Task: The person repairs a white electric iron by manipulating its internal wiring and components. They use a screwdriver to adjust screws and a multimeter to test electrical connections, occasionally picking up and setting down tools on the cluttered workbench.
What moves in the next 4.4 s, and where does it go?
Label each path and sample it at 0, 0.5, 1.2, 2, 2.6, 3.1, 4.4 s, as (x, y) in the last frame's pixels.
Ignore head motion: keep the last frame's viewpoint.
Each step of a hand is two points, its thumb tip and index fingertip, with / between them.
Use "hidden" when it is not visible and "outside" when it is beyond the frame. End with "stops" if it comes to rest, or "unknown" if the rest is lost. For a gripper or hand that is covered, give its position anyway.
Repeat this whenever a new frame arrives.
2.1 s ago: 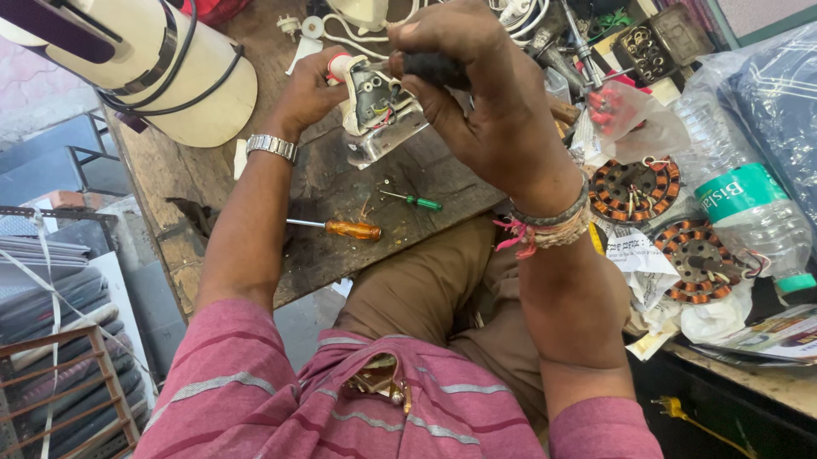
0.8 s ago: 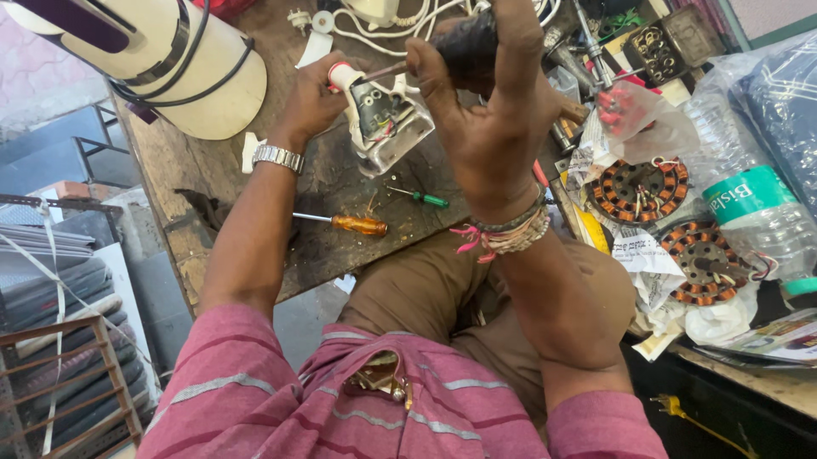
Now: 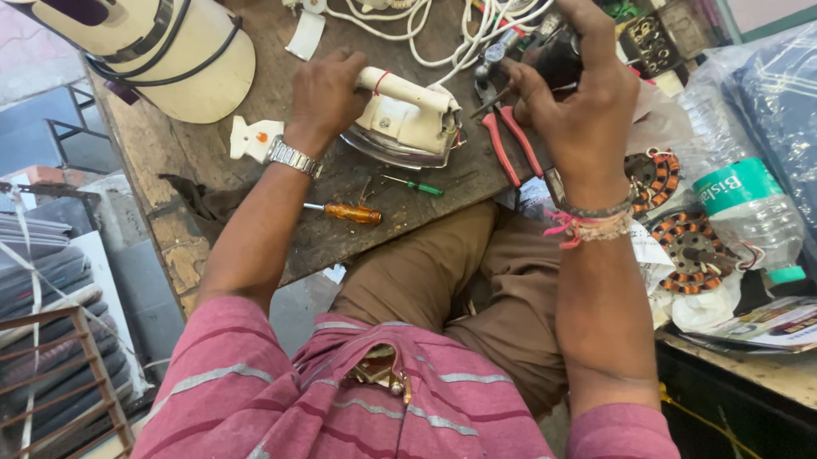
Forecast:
white electric iron: (402, 121) (371, 112) (368, 113) (383, 82) (393, 83) stops
black-handled screwdriver: (526, 79) (489, 97) (447, 129) (460, 129) stops
left hand: (361, 88)/(359, 74) (323, 96)/(303, 34) (315, 96)/(316, 55) (335, 33)/(339, 18) (397, 145)/(389, 139) (365, 142)/(363, 137) (370, 173)/(359, 174)
right hand: (510, 72)/(558, 18) (486, 113)/(507, 85) (459, 157)/(456, 146) (483, 147)/(486, 122) (481, 147)/(478, 124) (502, 138)/(503, 127) (517, 108)/(522, 97)

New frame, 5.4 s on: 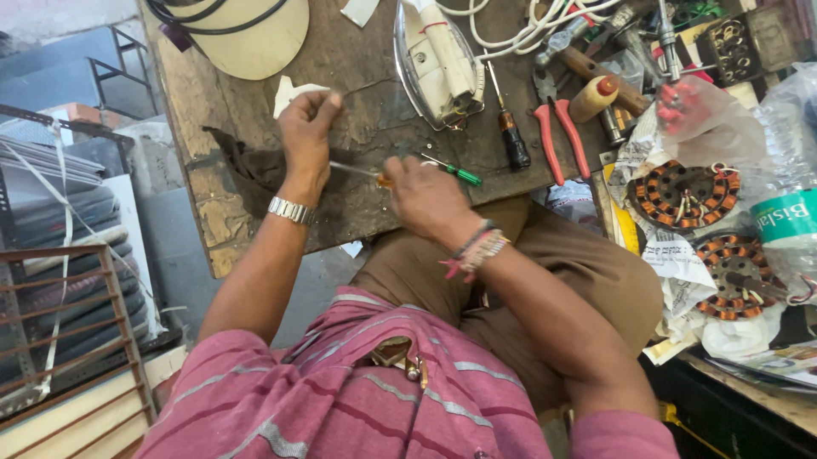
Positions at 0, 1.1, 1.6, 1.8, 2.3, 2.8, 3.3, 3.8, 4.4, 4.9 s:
long orange-handled screwdriver: (378, 177) (546, 216) (537, 214) (521, 213) (525, 213) (508, 210) (511, 200) (573, 196) (592, 187) (593, 190)
small green screwdriver: (454, 171) (454, 171) (454, 171) (454, 171) (454, 171) (454, 171) (454, 171) (486, 167) hidden hidden
left hand: (334, 99)/(335, 99) (440, 89)/(453, 90) (450, 93)/(461, 93) (455, 95)/(465, 97) (452, 93)/(462, 97) (458, 97)/(467, 98) (469, 109)/(478, 106) (489, 148)/(489, 136) (519, 156)/(518, 151) (497, 156)/(501, 150)
right hand: (396, 188)/(396, 175) (513, 224)/(528, 206) (509, 221)/(519, 209) (501, 217)/(496, 213) (503, 218)/(504, 210) (493, 215)/(487, 213) (493, 204)/(489, 201) (541, 202)/(537, 194) (556, 195)/(552, 185) (551, 202)/(563, 185)

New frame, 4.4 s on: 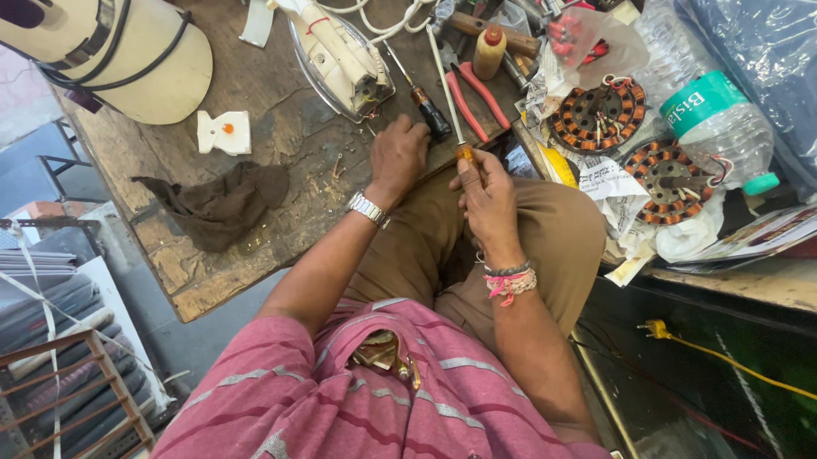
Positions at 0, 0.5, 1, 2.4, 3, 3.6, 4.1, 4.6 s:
long orange-handled screwdriver: (460, 138) (453, 139) (430, 174) outside outside outside outside outside
left hand: (428, 139)/(425, 135) (406, 145)/(408, 138) (407, 143)/(403, 141) (401, 123)/(394, 118) (402, 115)/(394, 113) (496, 187)/(507, 183) outside outside
right hand: (462, 162)/(460, 155) (455, 168)/(464, 150) (421, 201)/(435, 175) outside outside outside outside outside

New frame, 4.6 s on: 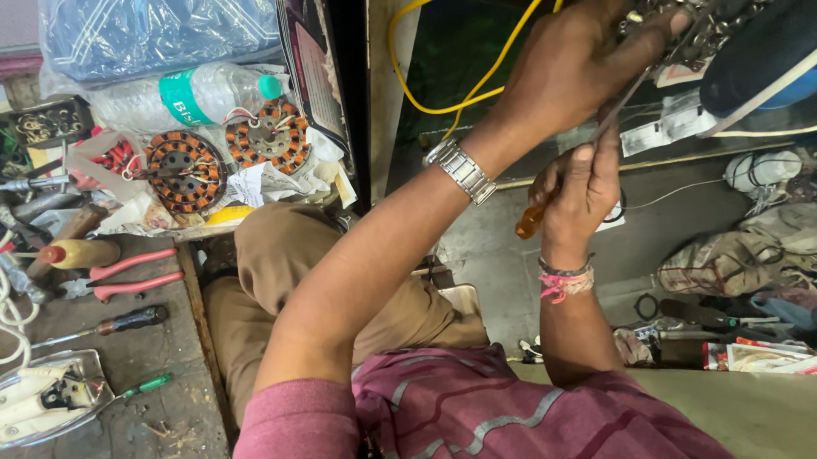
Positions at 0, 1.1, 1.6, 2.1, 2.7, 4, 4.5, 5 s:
long orange-handled screwdriver: (585, 153) (570, 163) (568, 175) (576, 177) (479, 246) (184, 380) (199, 402) (216, 399)
left hand: (675, 29)/(649, 12) (686, 11)/(665, 4) (692, 17)/outside (637, 64)/(611, 87) (544, 110)/(540, 128) (116, 456)/(113, 440) outside outside/(101, 455)
right hand: (586, 144)/(605, 108) (588, 155)/(612, 118) (597, 158)/(608, 120) (605, 164)/(592, 124) (485, 248)/(479, 207) (221, 379)/(200, 360) (224, 397)/(214, 379) (236, 388)/(240, 387)

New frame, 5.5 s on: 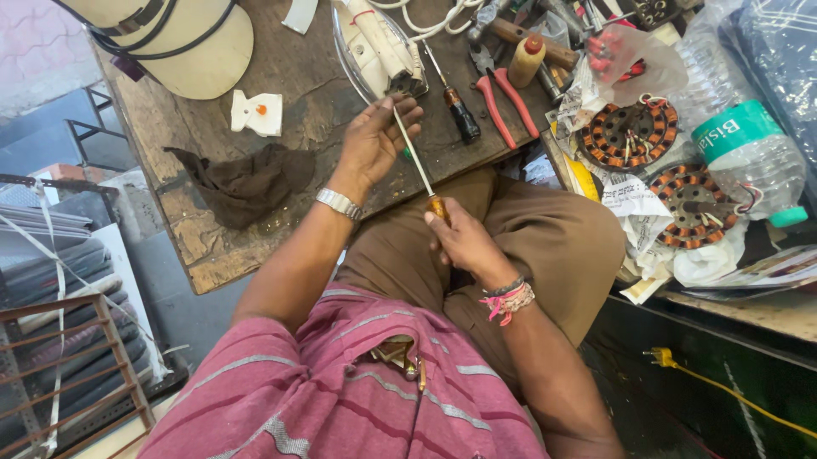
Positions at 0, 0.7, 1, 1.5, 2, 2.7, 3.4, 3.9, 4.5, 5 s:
long orange-handled screwdriver: (429, 189) (445, 159) (445, 154) (446, 146) (446, 145) (445, 142) (439, 142) (439, 139) (446, 148) (457, 171)
left hand: (386, 102)/(398, 97) (411, 101)/(422, 99) (415, 101)/(424, 99) (415, 99)/(424, 97) (414, 99)/(425, 97) (425, 107)/(433, 108) (429, 109)/(429, 113) (421, 112)/(419, 110) (388, 95)/(372, 81) (381, 101)/(367, 53)
right hand: (428, 215)/(432, 217) (448, 188)/(459, 173) (449, 179)/(461, 167) (449, 170)/(460, 158) (450, 170)/(460, 157) (451, 167)/(467, 159) (444, 170)/(467, 151) (439, 177)/(461, 150) (452, 175)/(464, 149) (463, 192)/(475, 172)

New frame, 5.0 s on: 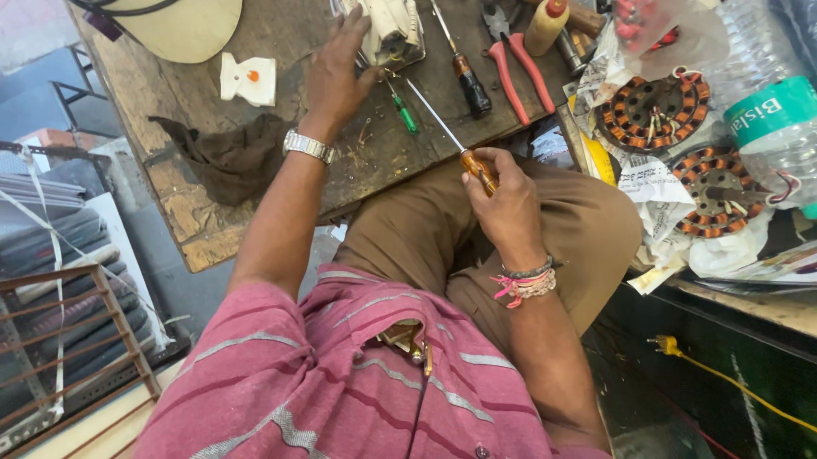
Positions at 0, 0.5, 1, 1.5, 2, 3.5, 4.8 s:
long orange-handled screwdriver: (461, 149) (458, 149) (461, 145) (440, 146) (437, 149) (446, 148) (450, 147)
left hand: (381, 72)/(367, 17) (367, 122)/(364, 115) (368, 110)/(366, 106) (353, 79)/(358, 71) (353, 78)/(354, 69) (366, 134)/(355, 123) (375, 87)/(367, 86)
right hand: (467, 172)/(481, 151) (466, 173)/(479, 152) (469, 170)/(483, 150) (454, 174)/(465, 151) (450, 176)/(458, 153) (456, 172)/(454, 160) (460, 171)/(458, 159)

